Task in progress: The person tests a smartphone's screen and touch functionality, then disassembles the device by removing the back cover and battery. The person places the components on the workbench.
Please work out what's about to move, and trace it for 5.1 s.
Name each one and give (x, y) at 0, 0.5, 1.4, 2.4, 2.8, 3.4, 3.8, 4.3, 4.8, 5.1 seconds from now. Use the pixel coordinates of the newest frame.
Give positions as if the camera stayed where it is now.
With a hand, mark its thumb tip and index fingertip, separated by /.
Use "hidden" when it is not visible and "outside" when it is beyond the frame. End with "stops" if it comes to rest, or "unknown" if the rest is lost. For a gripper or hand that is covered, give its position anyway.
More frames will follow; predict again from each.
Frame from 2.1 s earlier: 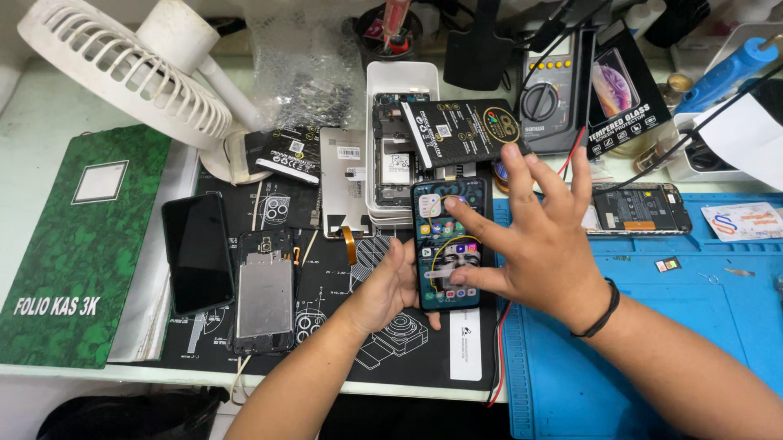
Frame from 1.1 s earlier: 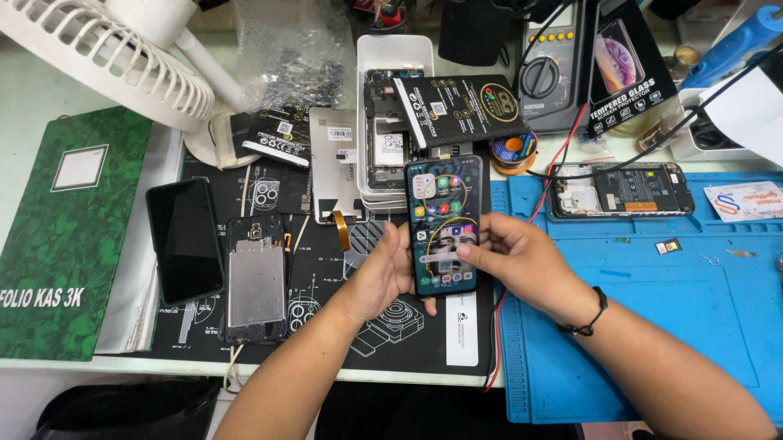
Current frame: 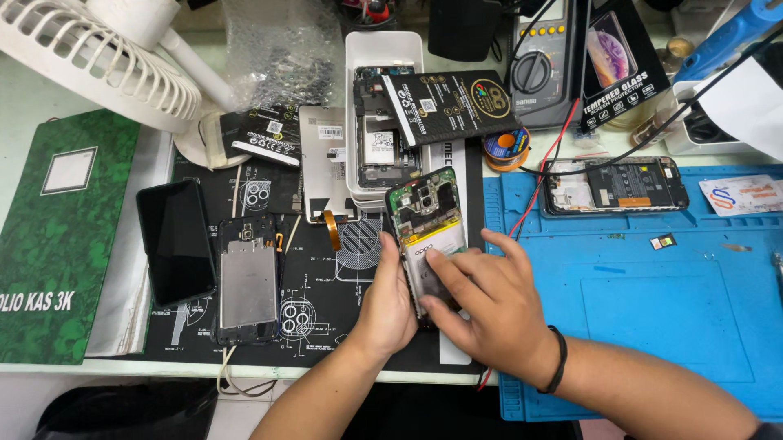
smartphone body / frame: (428, 241) (437, 258) (432, 258) (427, 257) (426, 256) (423, 253) (423, 255) (423, 247) (432, 253) (417, 259)
white battery with yellow edges: (434, 253) (434, 277) (430, 276) (425, 275) (423, 274) (421, 270) (423, 272) (425, 275) (413, 273) (495, 230)
left hand: (381, 237)/(446, 229) (386, 236)/(462, 247) (381, 233)/(456, 241) (377, 240)/(436, 233) (376, 242)/(434, 231) (373, 241)/(436, 232) (376, 241)/(441, 235) (375, 242)/(440, 237) (387, 246)/(444, 246) (370, 243)/(441, 243)
right hand: (430, 296)/(434, 257) (463, 245)/(468, 235) (458, 262)/(468, 242) (463, 278)/(448, 246) (465, 275)/(453, 240) (449, 272)/(452, 237) (459, 269)/(453, 240) (466, 275)/(459, 245) (454, 299)/(443, 266) (508, 230)/(514, 198)

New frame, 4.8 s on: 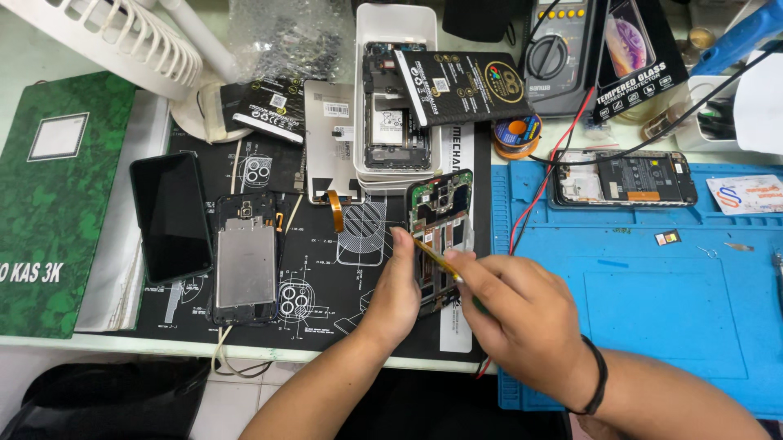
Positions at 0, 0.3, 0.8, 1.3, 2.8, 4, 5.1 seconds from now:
smartphone body / frame: (439, 238) (424, 244) (416, 244) (422, 242) (447, 238) (433, 229) (446, 224)
white battery with yellow edges: (437, 258) (528, 216) (480, 178) (709, 295) (709, 334) stops
left hand: (395, 229)/(452, 232) (377, 225)/(449, 229) (369, 226)/(443, 226) (371, 227)/(446, 228) (432, 254)/(451, 231) (406, 237)/(457, 224) (434, 240)/(452, 218)
right hand: (465, 286)/(457, 253) (525, 218)/(533, 185) (489, 171)/(486, 137) (708, 275)/(683, 261) (455, 240)/(450, 218) (459, 312)/(456, 300) (466, 310)/(468, 266)

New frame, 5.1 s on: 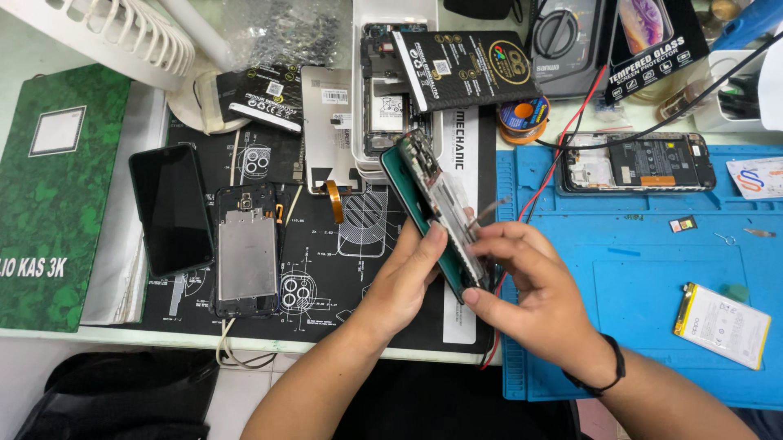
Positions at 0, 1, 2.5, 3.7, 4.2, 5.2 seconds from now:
smartphone body / frame: (445, 210) (512, 207) (481, 259) stops
teal-backed phone screen panel: (418, 218) (389, 218) (434, 195) (602, 170) (456, 57) (377, 77)
left hand: (434, 227)/(454, 203) (382, 222)/(422, 205) (455, 230)/(465, 196) (379, 123)/outside (356, 156)/(306, 0) (383, 311)/(369, 253)
right hand: (468, 299)/(470, 253) (596, 261)/(542, 230) (450, 287)/(470, 176) (598, 256)/(634, 148) (503, 126)/(490, 6) (426, 121)/(393, 20)

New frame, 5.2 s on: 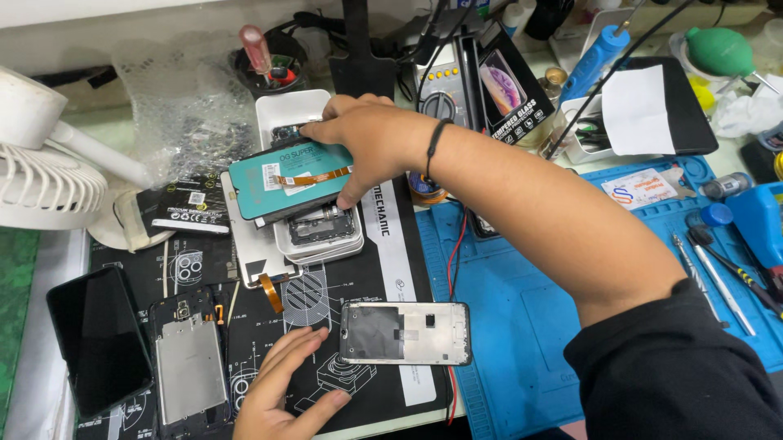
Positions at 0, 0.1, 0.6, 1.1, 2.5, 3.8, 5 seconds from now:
smartphone body / frame: (405, 334) (405, 334) (405, 334) (405, 334) (356, 351) (355, 357) (359, 360)
teal-backed phone screen panel: (297, 175) (299, 172) (312, 170) stops
red and black wire leads: (454, 259) (454, 259) (454, 259) (454, 259) (450, 290) (507, 304) (512, 297)
left hand: (343, 397)/(319, 338) (346, 392)/(319, 335) (361, 381)/(316, 319) (364, 383)/(316, 317) (369, 379)/(299, 312) stops
right hand: (348, 207)/(302, 128) (343, 201)/(306, 121) (456, 292)/(442, 261) (472, 322)/(448, 279) (463, 351)/(453, 308) outside/(539, 425) outside

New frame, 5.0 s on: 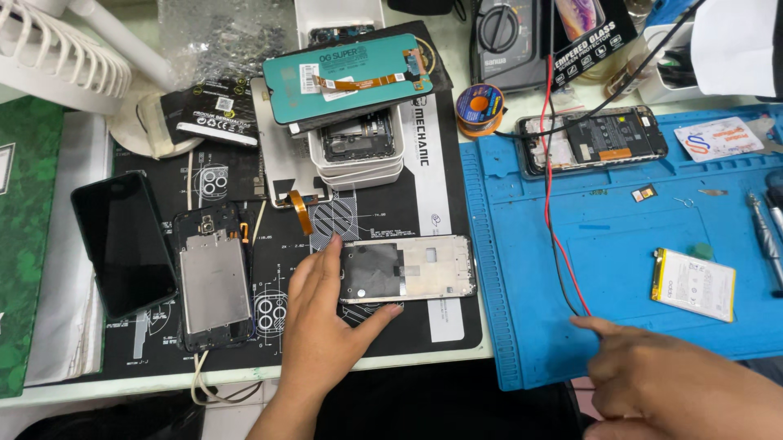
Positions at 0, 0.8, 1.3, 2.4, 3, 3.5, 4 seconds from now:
white battery with yellow edges: (694, 285) (694, 285) (694, 285) (694, 285) (700, 273) (702, 276) outside
red and black wire leads: (554, 238) (556, 214) stops
left hand: (396, 312)/(332, 239) (395, 301)/(333, 235) (396, 304)/(335, 239) (399, 309)/(345, 239) (401, 311)/(348, 243) stops
right hand: (589, 424)/(621, 412) (584, 227)/(611, 186) (580, 223)/(612, 177) outside (701, 314)/(745, 271) (675, 309)/(708, 257) outside

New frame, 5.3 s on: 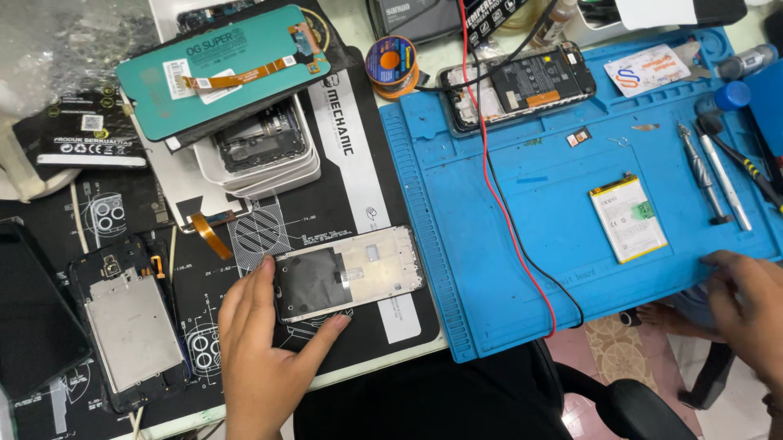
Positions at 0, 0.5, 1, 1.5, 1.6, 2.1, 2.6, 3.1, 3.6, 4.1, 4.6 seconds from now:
smartphone body / frame: (347, 274) (339, 278) (344, 283) (338, 292) (335, 292) (394, 287) (409, 293) (411, 287) (400, 269) (391, 260) (387, 264)
left hand: (340, 319)/(266, 261) (338, 325)/(260, 271) (338, 329)/(242, 266) (341, 331)/(200, 304) (342, 330)/(184, 316) (372, 357)/(277, 270) (385, 362)/(289, 270) (386, 356)/(292, 266) (376, 334)/(286, 259) (358, 343)/(277, 267) (369, 346)/(289, 275)
right hand: (717, 279)/(715, 261) (559, 320)/(554, 309) (604, 345)/(596, 325) (400, 315)/(358, 233) (387, 316)/(341, 235) (447, 327)/(421, 223) (462, 333)/(441, 224) (461, 334)/(442, 222) (448, 317)/(427, 212) (429, 293)/(393, 220) (451, 271)/(429, 205)

